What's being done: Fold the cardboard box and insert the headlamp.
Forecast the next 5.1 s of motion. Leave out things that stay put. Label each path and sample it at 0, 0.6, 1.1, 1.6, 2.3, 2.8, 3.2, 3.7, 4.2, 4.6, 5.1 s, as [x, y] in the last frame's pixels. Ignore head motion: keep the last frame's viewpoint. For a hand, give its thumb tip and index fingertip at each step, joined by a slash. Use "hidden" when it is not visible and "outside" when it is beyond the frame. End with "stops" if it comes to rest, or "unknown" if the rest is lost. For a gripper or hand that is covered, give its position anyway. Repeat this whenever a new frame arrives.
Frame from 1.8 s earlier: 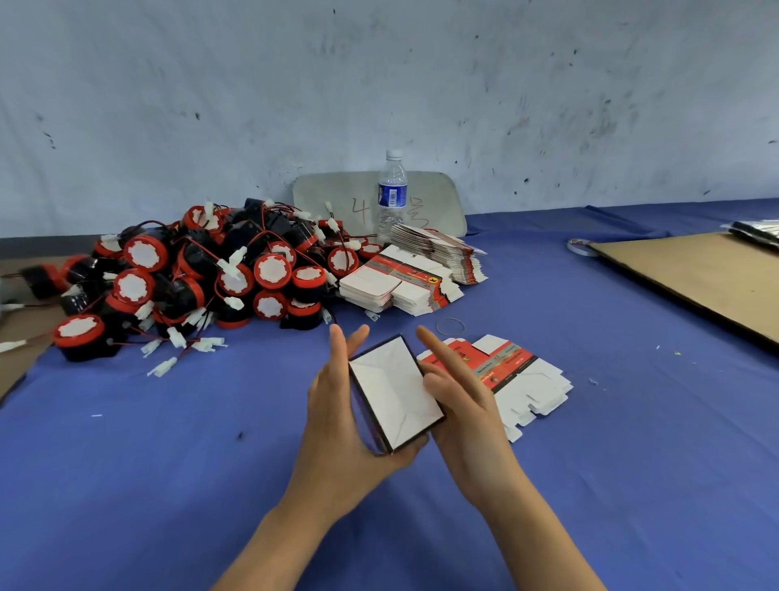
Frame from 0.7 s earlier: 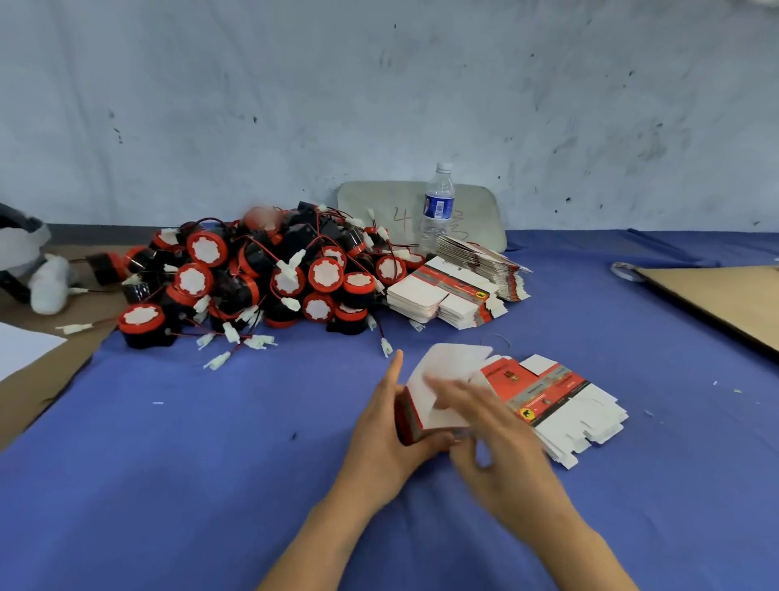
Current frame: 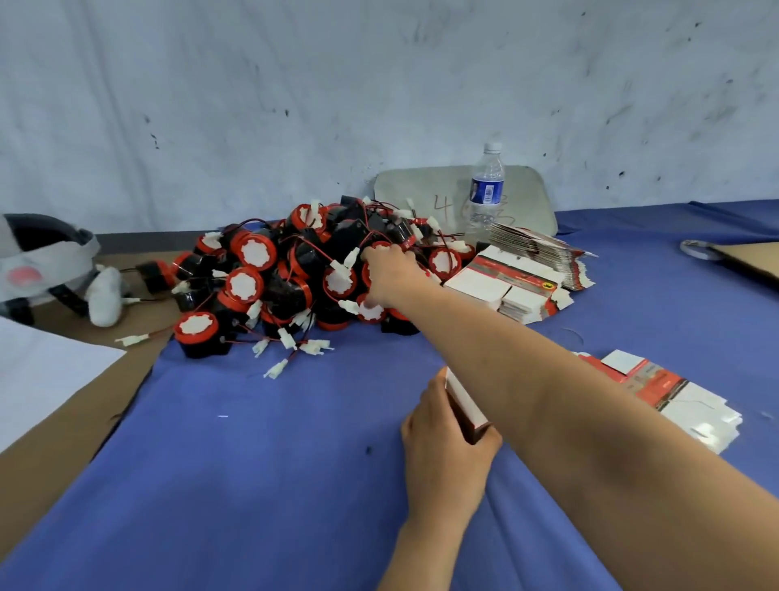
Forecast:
red and white cardboard box: [466, 408] [485, 390] [499, 391] [506, 419] [502, 401] [512, 396] [506, 391] [493, 384] [517, 420] [522, 408] [501, 401]
red and black wired headlamp: [372, 264] [574, 284] [710, 317] [534, 364] [514, 383] [496, 396] [493, 395] [493, 389] [515, 425] [517, 418] [495, 420]
left hand: [488, 410]/[453, 375] [509, 413]/[427, 339] [491, 410]/[453, 343] [512, 421]/[488, 359] [524, 425]/[489, 361] [532, 429]/[502, 346] [498, 416]/[518, 392] [502, 422]/[530, 392] [487, 421]/[510, 431] [562, 444]/[554, 443] [544, 442]/[539, 390]
right hand: [370, 298]/[369, 256] [580, 266]/[566, 261] [767, 310]/[681, 292] [502, 395]/[535, 330] [503, 401]/[514, 352] [514, 389]/[508, 391] [582, 377]/[582, 351] [533, 372]/[516, 369] [544, 374]/[528, 365] [545, 379]/[520, 373] [547, 374]/[526, 363]

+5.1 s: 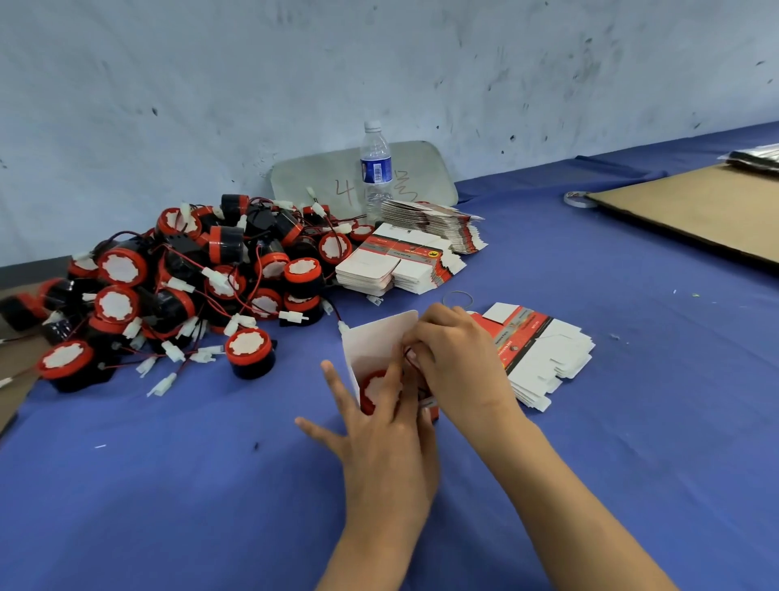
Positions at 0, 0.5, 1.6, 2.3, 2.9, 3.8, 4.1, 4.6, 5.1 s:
left hand: [422, 402]/[415, 355] [429, 418]/[398, 361] [423, 415]/[389, 360] [418, 417]/[400, 359] [420, 407]/[400, 367] [403, 387]/[362, 333] [391, 382]/[391, 352] [384, 382]/[396, 370] [337, 388]/[331, 372]
right hand: [416, 338]/[399, 332] [396, 351]/[376, 327] [405, 347]/[407, 347] [423, 389]/[414, 393] [417, 364]/[405, 352] [404, 363]/[392, 341] [401, 367]/[374, 340] [381, 355]/[374, 346] [373, 380]/[348, 360]

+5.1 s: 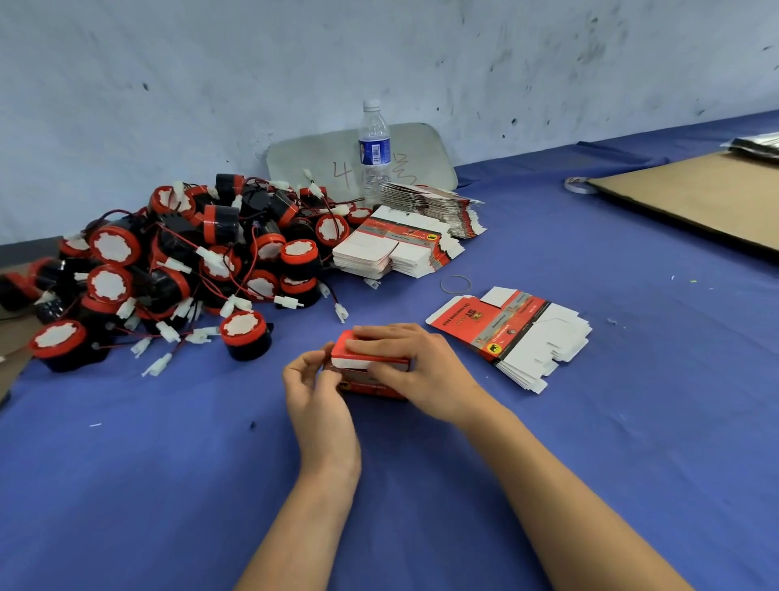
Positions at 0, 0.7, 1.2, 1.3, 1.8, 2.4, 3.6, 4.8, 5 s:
red and white cardboard box: [369, 364] [370, 364] [370, 362] [370, 362] [375, 362] [378, 361] [380, 374] [401, 384] [442, 375]
left hand: [334, 369]/[328, 353] [335, 363]/[341, 342] [342, 355]/[342, 335] [345, 354]/[343, 336] [337, 355]/[343, 341] [342, 358]/[354, 344] [415, 387]/[370, 346] [372, 348]/[382, 349] [352, 348]/[375, 333]
right hand: [370, 361]/[345, 340] [364, 362]/[345, 343] [368, 358]/[344, 338] [368, 358]/[344, 340] [362, 364]/[346, 351] [380, 357]/[362, 314] [386, 350]/[387, 352] [402, 365]/[404, 343] [452, 362]/[453, 348]

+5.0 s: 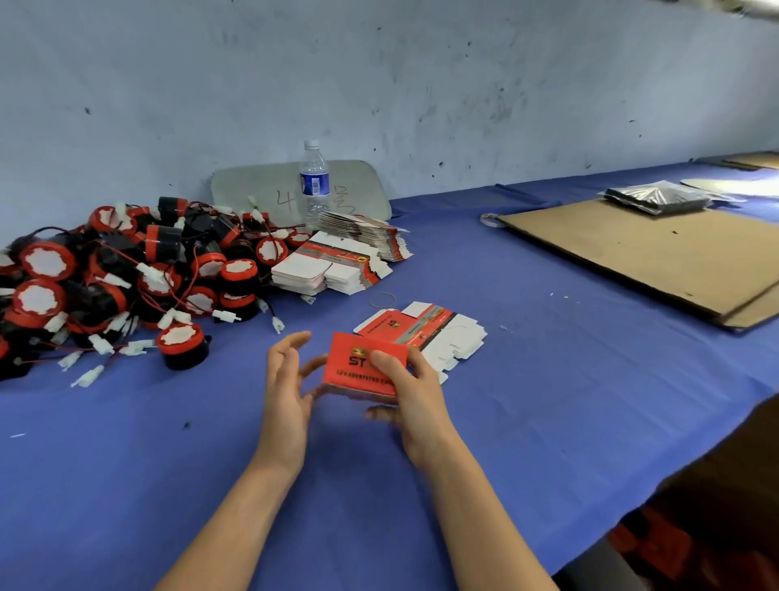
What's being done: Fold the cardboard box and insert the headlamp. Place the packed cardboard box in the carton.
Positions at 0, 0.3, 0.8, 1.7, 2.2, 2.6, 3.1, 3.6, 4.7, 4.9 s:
red and white cardboard box: [424, 333] [424, 333] [424, 333] [421, 310] [342, 328] [323, 331] [315, 327] [303, 336] [322, 341] [321, 342]
left hand: [288, 346]/[309, 334] [283, 340]/[321, 338] [291, 342]/[328, 341] [286, 344]/[325, 340] [313, 349]/[301, 314] [336, 348]/[310, 321] [319, 338]/[297, 314] [268, 329]/[298, 314] [284, 325]/[287, 294] [295, 330]/[294, 291]

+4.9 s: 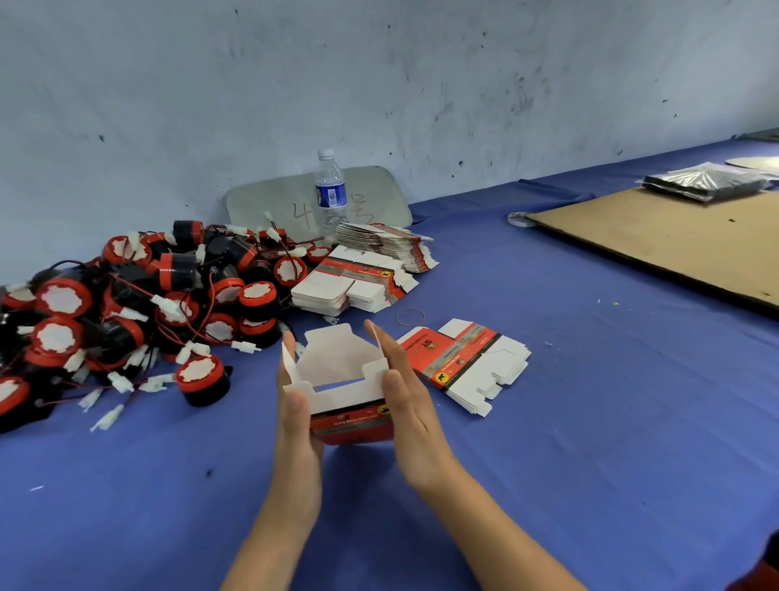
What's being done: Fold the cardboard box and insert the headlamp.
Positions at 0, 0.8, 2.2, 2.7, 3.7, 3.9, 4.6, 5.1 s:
red and white cardboard box: [343, 390] [345, 404] [359, 414] [363, 394] [363, 397] [370, 395] [371, 406] [379, 371]
left hand: [312, 381]/[309, 326] [321, 394]/[317, 358] [342, 390]/[318, 371] [420, 435]/[313, 330] [387, 428]/[322, 334] [391, 422]/[325, 334] [420, 445]/[331, 327] [252, 398]/[220, 353]
right hand: [378, 362]/[363, 324] [378, 388]/[371, 331] [351, 394]/[338, 360] [359, 389]/[360, 331] [362, 387]/[357, 325] [368, 388]/[362, 320] [373, 386]/[365, 320] [378, 412]/[334, 348]

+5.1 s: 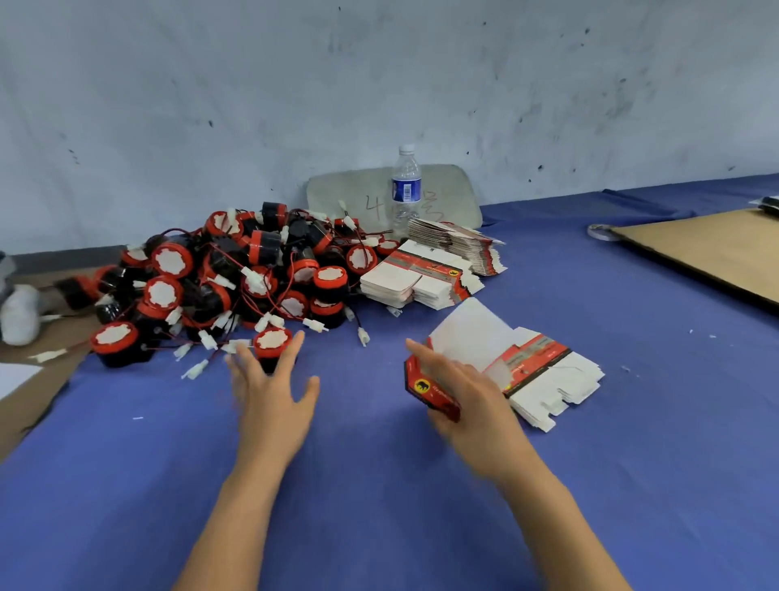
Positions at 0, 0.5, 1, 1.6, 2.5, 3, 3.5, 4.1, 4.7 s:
red and black wired headlamp: [273, 347] [279, 350] [415, 397] [443, 382] [440, 391] [434, 405] [437, 404] [419, 390] [421, 389]
red and white cardboard box: [456, 363] [437, 382] [437, 382] [438, 393] [442, 399] [434, 400] [443, 404] [428, 386] [428, 386]
left hand: [316, 373]/[292, 327] [297, 353]/[262, 344] [416, 427]/[414, 357] [444, 425]/[368, 334] [449, 435]/[422, 373] [433, 420]/[427, 415] [426, 413]/[442, 400] [427, 423]/[437, 378] [431, 430]/[434, 379]
right hand: [434, 406]/[403, 337] [457, 373]/[436, 343] [456, 351]/[463, 304] [473, 356]/[459, 338] [463, 366]/[456, 352] [459, 359]/[444, 345] [469, 366]/[461, 334] [465, 345]/[478, 316] [457, 362]/[451, 358]

